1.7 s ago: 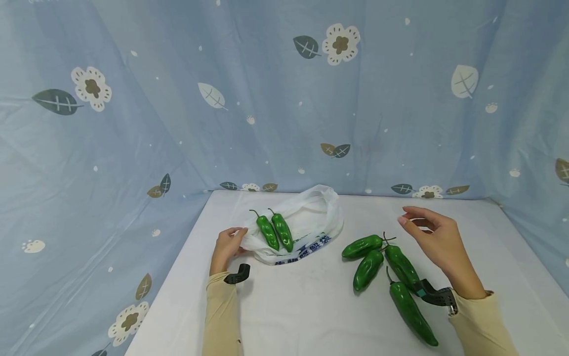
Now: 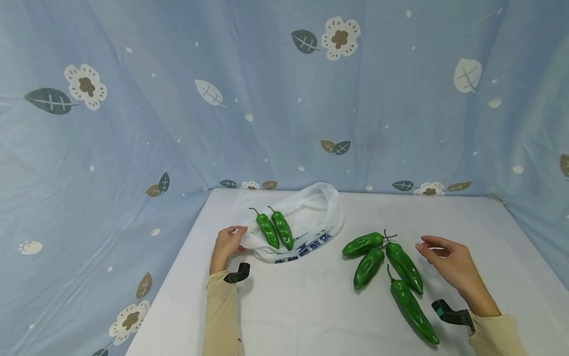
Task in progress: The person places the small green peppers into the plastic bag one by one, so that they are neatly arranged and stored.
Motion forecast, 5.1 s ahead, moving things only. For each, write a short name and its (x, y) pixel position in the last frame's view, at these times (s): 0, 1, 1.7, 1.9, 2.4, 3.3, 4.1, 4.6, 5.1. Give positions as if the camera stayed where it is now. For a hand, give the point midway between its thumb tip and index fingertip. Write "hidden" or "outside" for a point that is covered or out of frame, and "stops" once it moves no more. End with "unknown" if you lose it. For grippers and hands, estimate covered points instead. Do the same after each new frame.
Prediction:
small green pepper: (404, 266) (404, 266) (403, 266) (403, 266) (404, 266) (403, 247) (393, 231) (380, 222) (370, 219)
right hand: (421, 244) (409, 259) (407, 265) (406, 266) (408, 265) (407, 249) (396, 232) (383, 222) (374, 217)

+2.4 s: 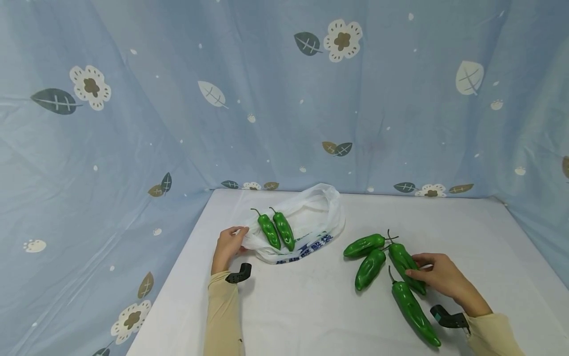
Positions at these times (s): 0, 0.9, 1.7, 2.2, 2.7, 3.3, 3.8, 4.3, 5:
small green pepper: (405, 267) (405, 248) (394, 233) (382, 224) (372, 221) (358, 213) (341, 209) (329, 209) (315, 210)
right hand: (409, 267) (408, 250) (397, 233) (385, 223) (376, 219) (360, 212) (344, 209) (332, 208) (318, 209)

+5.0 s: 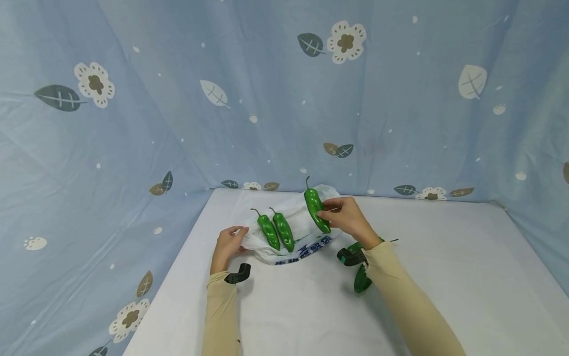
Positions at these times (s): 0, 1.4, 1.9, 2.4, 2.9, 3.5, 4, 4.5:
small green pepper: (316, 211) (302, 215) (300, 217) (296, 221) (295, 224) (293, 226) stops
right hand: (319, 210) (304, 215) (302, 218) (298, 221) (296, 223) (294, 226) stops

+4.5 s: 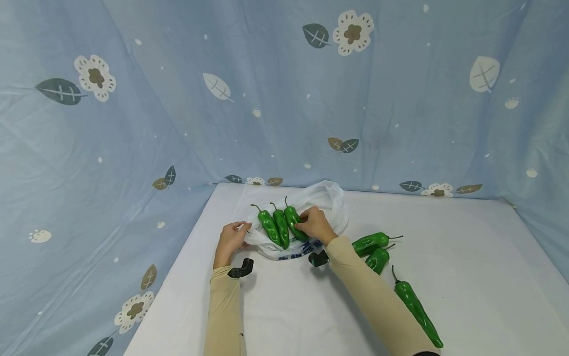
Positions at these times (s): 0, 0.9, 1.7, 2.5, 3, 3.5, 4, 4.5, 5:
right hand: (294, 224) (297, 219) (305, 212) (330, 212) (349, 214) (375, 217) (407, 226) (425, 242) (424, 257)

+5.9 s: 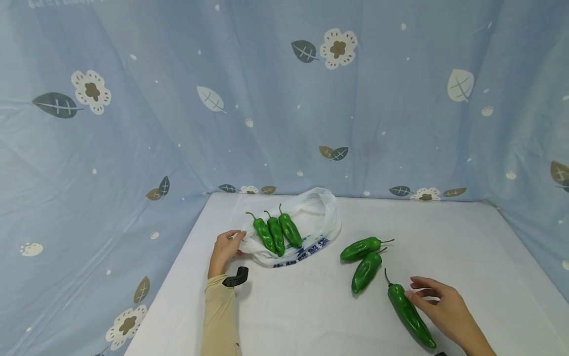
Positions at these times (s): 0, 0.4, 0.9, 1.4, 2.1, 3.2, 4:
small green pepper: (410, 314) (410, 314) (410, 316) (409, 316) (406, 311) (402, 286) (390, 264)
right hand: (409, 288) (409, 296) (405, 304) (404, 304) (403, 298) (400, 275) (388, 255)

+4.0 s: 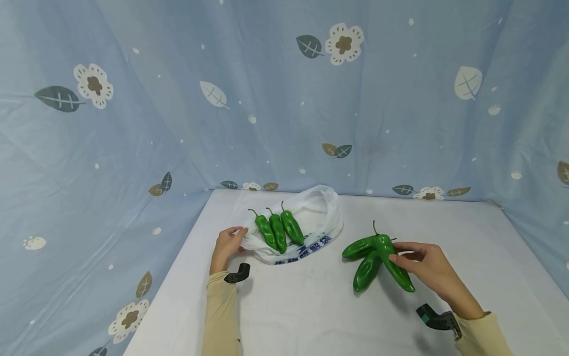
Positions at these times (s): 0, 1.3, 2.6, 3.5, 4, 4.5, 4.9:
small green pepper: (393, 262) (369, 229) (338, 212) (322, 211) (316, 213) (311, 215) (308, 218)
right hand: (390, 254) (367, 221) (336, 205) (320, 205) (314, 206) (310, 209) (308, 212)

